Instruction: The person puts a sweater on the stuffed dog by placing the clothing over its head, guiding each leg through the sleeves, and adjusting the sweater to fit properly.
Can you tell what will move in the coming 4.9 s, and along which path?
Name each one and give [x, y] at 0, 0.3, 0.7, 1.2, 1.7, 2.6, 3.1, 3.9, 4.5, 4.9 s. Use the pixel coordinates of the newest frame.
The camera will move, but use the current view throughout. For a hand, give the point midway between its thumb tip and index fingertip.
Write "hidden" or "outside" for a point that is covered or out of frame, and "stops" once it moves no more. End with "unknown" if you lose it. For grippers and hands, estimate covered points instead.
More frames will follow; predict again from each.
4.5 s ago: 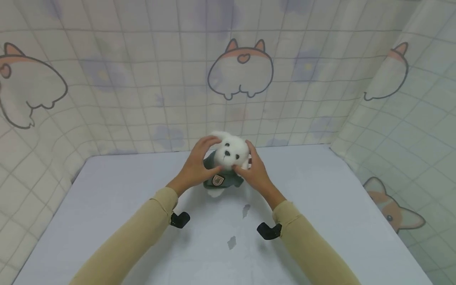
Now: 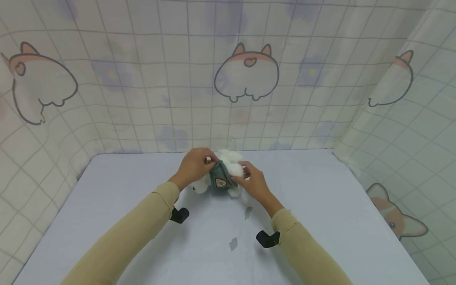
left hand: [217, 162] [216, 166] [215, 169] [217, 167] [222, 171] [225, 166] [226, 167] [228, 170] [222, 169] [216, 164]

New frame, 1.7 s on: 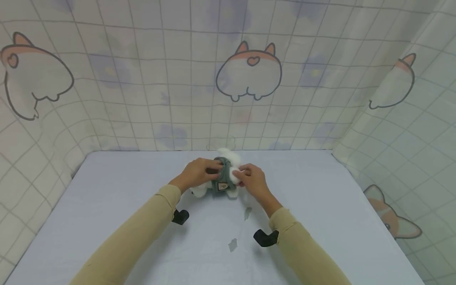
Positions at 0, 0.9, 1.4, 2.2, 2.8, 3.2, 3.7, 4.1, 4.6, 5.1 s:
white stuffed dog: [222, 175] [218, 175] [219, 176] [221, 174] [221, 174] [218, 173] [211, 172] [212, 173] [214, 168] [217, 178]
green toy sweater with badge: [223, 177] [224, 174] [227, 174] [230, 179] [224, 183] [218, 176] [216, 173] [219, 173] [218, 175] [218, 184]
left hand: [222, 171] [225, 166] [227, 167] [229, 170] [222, 169] [217, 164] [198, 162] [196, 163] [200, 146] [215, 149]
right hand: [235, 170] [234, 166] [231, 163] [233, 165] [234, 171] [227, 164] [225, 163] [228, 166] [231, 167] [231, 176]

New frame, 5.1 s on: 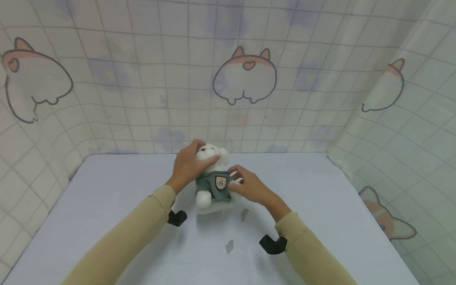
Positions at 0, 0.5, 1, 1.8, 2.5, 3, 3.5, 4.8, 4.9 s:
white stuffed dog: [214, 179] [217, 179] [216, 180] [217, 179] [219, 178] [220, 178] [215, 178] [219, 171] [222, 170]
green toy sweater with badge: [214, 185] [218, 182] [218, 180] [217, 176] [221, 173] [221, 173] [214, 170] [218, 165] [220, 164]
left hand: [212, 151] [212, 153] [213, 168] [205, 165] [216, 177] [216, 178] [211, 181] [199, 162] [201, 161]
right hand: [228, 177] [230, 176] [227, 176] [231, 179] [229, 175] [230, 173] [223, 168] [229, 171] [231, 170]

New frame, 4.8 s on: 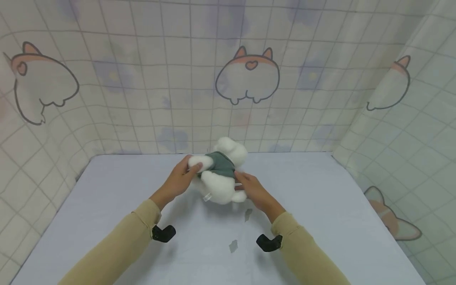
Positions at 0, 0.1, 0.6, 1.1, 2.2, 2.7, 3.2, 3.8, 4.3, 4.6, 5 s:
white stuffed dog: [222, 171] [225, 170] [231, 173] [229, 171] [222, 173] stops
green toy sweater with badge: [221, 165] [223, 164] [229, 169] [226, 174] [221, 180] stops
left hand: [202, 162] [204, 161] [212, 168] [218, 173] [211, 190] [212, 184] [211, 193] [212, 186] [212, 190] stops
right hand: [232, 171] [234, 170] [234, 171] [231, 169] [227, 194] [227, 182] [226, 189] [227, 184] [224, 187] [225, 188] [231, 197]

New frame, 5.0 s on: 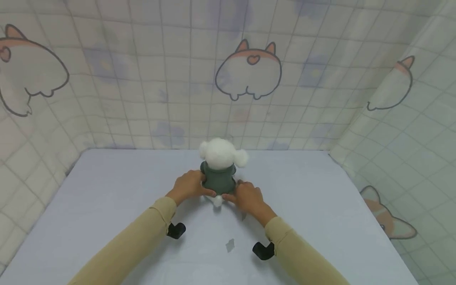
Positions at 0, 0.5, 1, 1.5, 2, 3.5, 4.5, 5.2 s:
white stuffed dog: [219, 170] [219, 170] [220, 169] [226, 167] [237, 167] [235, 172] [228, 163] [224, 158]
green toy sweater with badge: [218, 179] [218, 178] [218, 176] [223, 173] [234, 171] [233, 175] [225, 171] [223, 168]
left hand: [209, 190] [209, 190] [211, 189] [217, 182] [224, 182] [220, 174] [216, 170] [214, 166]
right hand: [229, 195] [225, 188] [226, 180] [227, 171] [236, 171] [239, 175] [233, 167] [231, 168]

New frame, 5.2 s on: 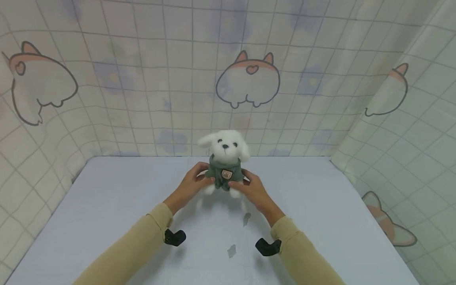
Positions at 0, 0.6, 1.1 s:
green toy sweater with badge: [224, 173] [222, 179] [219, 181]

